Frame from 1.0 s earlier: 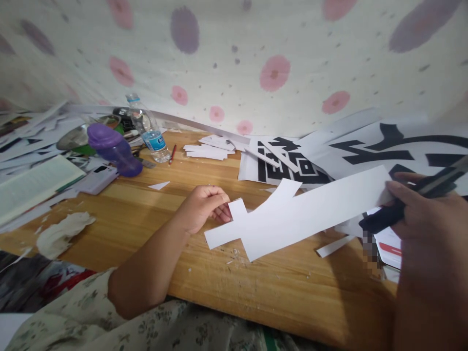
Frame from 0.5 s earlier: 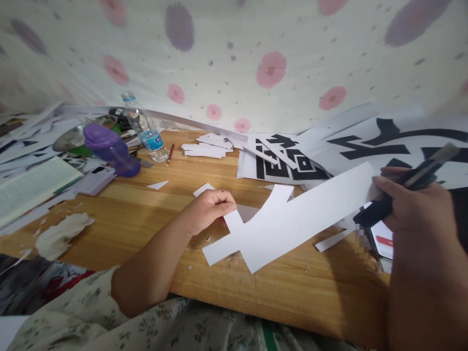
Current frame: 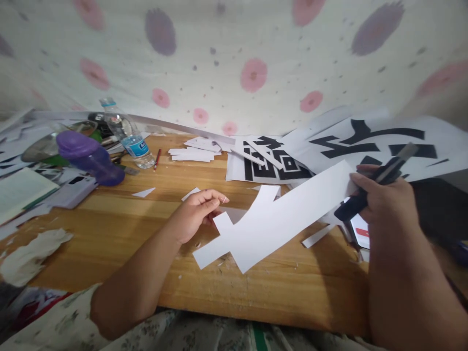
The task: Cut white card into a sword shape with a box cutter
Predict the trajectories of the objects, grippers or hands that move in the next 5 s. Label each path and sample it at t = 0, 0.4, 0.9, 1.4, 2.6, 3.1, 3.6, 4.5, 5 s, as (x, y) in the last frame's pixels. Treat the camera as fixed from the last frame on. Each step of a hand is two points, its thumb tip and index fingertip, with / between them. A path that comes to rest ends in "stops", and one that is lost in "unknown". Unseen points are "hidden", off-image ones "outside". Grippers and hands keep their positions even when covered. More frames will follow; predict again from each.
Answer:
white sword-shaped card: (275, 216) (275, 217) (277, 193) (266, 199) (256, 193) stops
black box cutter: (374, 185) (374, 184) (383, 188) (343, 184) hidden hidden hidden hidden hidden
left hand: (226, 201)/(226, 204) (229, 208)/(224, 215) (221, 209)/(220, 188) (214, 205)/(219, 196) (228, 205)/(233, 197) stops
right hand: (349, 176)/(358, 167) (346, 175)/(355, 168) (361, 177)/(371, 174) (336, 195)/(334, 190) (254, 206)/(223, 207) (252, 209)/(220, 208) (250, 212)/(222, 209) (246, 213)/(222, 211) (252, 211)/(226, 212)

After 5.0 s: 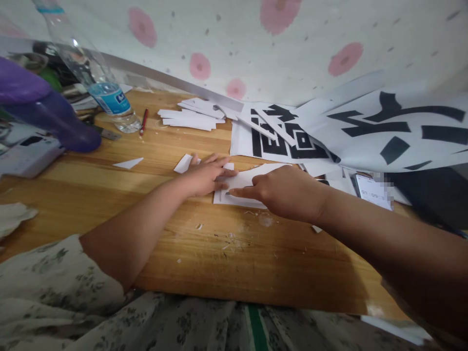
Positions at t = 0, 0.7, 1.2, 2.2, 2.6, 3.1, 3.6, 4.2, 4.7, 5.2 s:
white sword-shaped card: (262, 173) (266, 179) (272, 187) (277, 191) (278, 187) (288, 173) (307, 92) (281, 124) (286, 126) (291, 129)
black box cutter: hidden hidden hidden (287, 206) (292, 210) (337, 222) (303, 180) (299, 196) (299, 196) (306, 197)
narrow white card offcut: hidden hidden hidden hidden hidden hidden hidden (287, 183) (293, 184) (298, 192)
left hand: (229, 186)/(236, 175) (226, 186)/(236, 175) (225, 185)/(235, 175) (225, 183)/(235, 172) (228, 192)/(233, 165) (221, 167)/(219, 148) (242, 166)/(234, 167) (257, 187)/(250, 201) (260, 195)/(255, 208) (257, 202)/(252, 220)
right hand: (262, 192)/(230, 192) (282, 193)/(247, 195) (295, 199)/(260, 198) (309, 218)/(276, 204) (290, 217)/(282, 192) (300, 212)/(305, 202) (283, 162)/(289, 178) (301, 177)/(280, 172) (308, 180)/(271, 172) (315, 193)/(269, 173)

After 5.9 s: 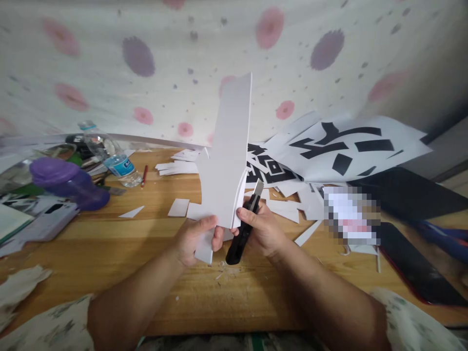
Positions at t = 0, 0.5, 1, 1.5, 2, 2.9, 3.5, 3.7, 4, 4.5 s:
white sword-shaped card: (226, 168) (210, 163) (219, 164) (247, 203) (243, 210) (233, 212) (267, 196) (267, 196) (232, 215) (234, 214)
black box cutter: (244, 224) (255, 218) (262, 197) (279, 205) (262, 226) (261, 245) (231, 218) (229, 225) (266, 231) (268, 221)
narrow white card offcut: (240, 200) (249, 193) (246, 200) hidden hidden hidden hidden hidden hidden hidden
left hand: (219, 216)/(219, 236) (211, 206)/(204, 220) (219, 211)/(228, 220) (221, 234)/(218, 232) (211, 224)/(203, 216) (219, 244)/(224, 221) (246, 253)/(241, 260) (239, 254)/(240, 265) (224, 231)/(219, 229) (215, 245)/(221, 217)
right hand: (237, 210)/(235, 211) (248, 197)/(253, 204) (248, 193)/(248, 199) (263, 208)/(265, 208) (257, 231)/(253, 222) (245, 222)/(246, 196) (231, 203)/(234, 177) (229, 224)/(217, 210) (234, 227)/(241, 220) (242, 220)/(242, 205)

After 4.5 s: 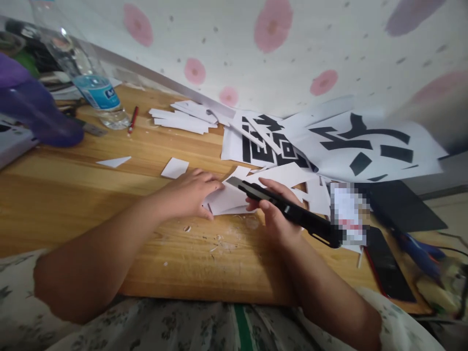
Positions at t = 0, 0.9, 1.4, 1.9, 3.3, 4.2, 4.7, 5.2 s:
black box cutter: (287, 208) (319, 211) (292, 248) (281, 245) (276, 255) (282, 277) (282, 290) (282, 264)
left hand: (211, 217)/(223, 190) (208, 220)/(222, 195) (213, 221)/(227, 201) stops
right hand: (257, 200)/(256, 182) (276, 196)/(288, 186) (245, 227)/(243, 217) (239, 225)/(237, 216) (238, 230)/(234, 223) (241, 244)/(239, 235) (248, 254)/(243, 244) (241, 232)/(237, 223)

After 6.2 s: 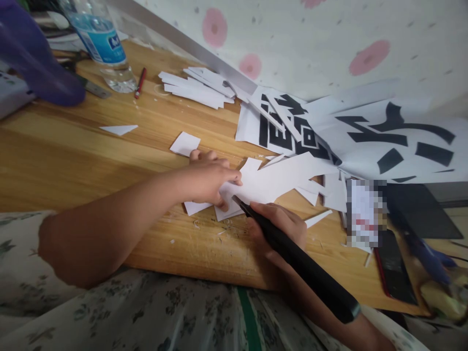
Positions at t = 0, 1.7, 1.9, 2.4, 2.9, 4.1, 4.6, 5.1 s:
white sword-shaped card: (255, 182) (255, 182) (254, 181) (245, 180) (244, 180) (246, 187) (247, 185) (249, 184)
black box cutter: (294, 255) (344, 240) (333, 191) (296, 164) (296, 165) (295, 167) (300, 165) (300, 164)
right hand: (250, 221)/(248, 209) (294, 222)/(294, 207) (273, 203)/(270, 194) (256, 188)/(252, 183) (261, 190)/(251, 184) (261, 188)/(256, 183) (267, 186)/(262, 182) (266, 186)/(263, 180)

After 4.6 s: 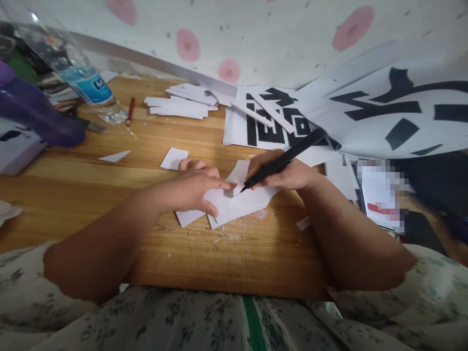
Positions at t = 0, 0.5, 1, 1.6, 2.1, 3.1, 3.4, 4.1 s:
white sword-shaped card: (240, 188) (241, 187) (242, 191) (240, 195) (249, 179) stops
black box cutter: (284, 160) (284, 159) (280, 156) (278, 151) (327, 196) (295, 256) (293, 258) (287, 263)
left hand: (219, 214)/(232, 190) (220, 213)/(234, 190) (218, 210)/(231, 190) (218, 214)/(230, 190) (217, 224)/(234, 188) (226, 222)/(236, 190) stops
right hand: (253, 188)/(250, 184) (253, 187)/(251, 182) (246, 192)/(243, 182) (232, 177)/(248, 178) (264, 195)/(274, 186) (250, 222)/(249, 209) (249, 224)/(248, 210) (247, 227)/(243, 213)

